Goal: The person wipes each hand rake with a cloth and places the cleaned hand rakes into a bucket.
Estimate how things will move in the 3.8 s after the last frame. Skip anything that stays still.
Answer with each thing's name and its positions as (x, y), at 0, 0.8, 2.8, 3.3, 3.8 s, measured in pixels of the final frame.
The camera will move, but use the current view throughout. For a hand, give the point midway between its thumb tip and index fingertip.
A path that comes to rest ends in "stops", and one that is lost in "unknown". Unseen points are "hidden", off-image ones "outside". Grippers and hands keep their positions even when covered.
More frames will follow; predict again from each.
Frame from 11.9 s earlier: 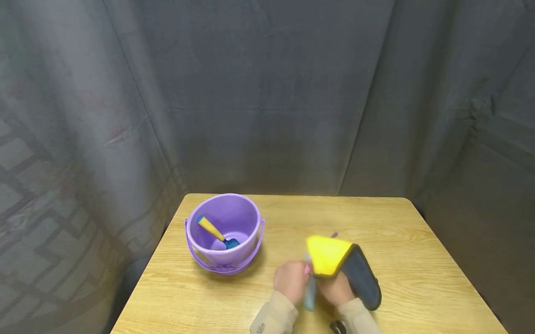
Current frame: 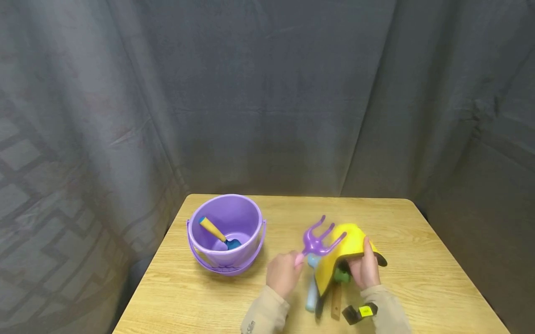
purple hand rake with pink handle: (307, 251) (313, 254) (312, 266) (310, 254) (313, 253)
left hand: (305, 269) (311, 269) (311, 282) (307, 268) (312, 267)

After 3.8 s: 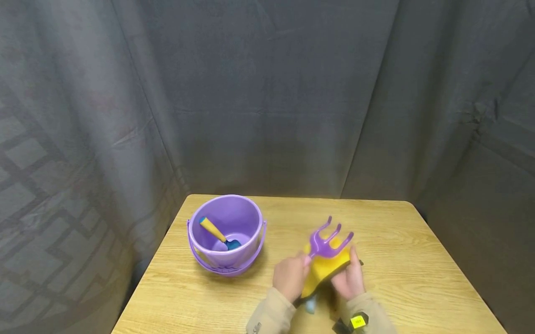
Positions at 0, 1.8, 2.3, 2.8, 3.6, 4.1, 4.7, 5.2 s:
purple hand rake with pink handle: (313, 254) (314, 265) (314, 269) (312, 262) (317, 260) (318, 263) (319, 268) (314, 268)
yellow and gray cloth: (329, 262) hidden hidden hidden (324, 258) (324, 255) (332, 249) (340, 248)
left hand: (312, 268) (312, 281) (312, 285) (311, 277) (315, 276) (318, 278) (317, 282) (310, 284)

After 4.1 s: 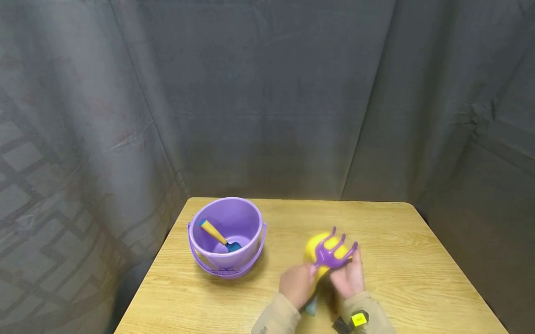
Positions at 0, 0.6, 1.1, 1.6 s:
purple hand rake with pink handle: (318, 264) (319, 269) (314, 270) (307, 267)
yellow and gray cloth: (324, 257) (332, 251) (340, 249) (349, 248)
left hand: (318, 279) (318, 284) (311, 286) (304, 284)

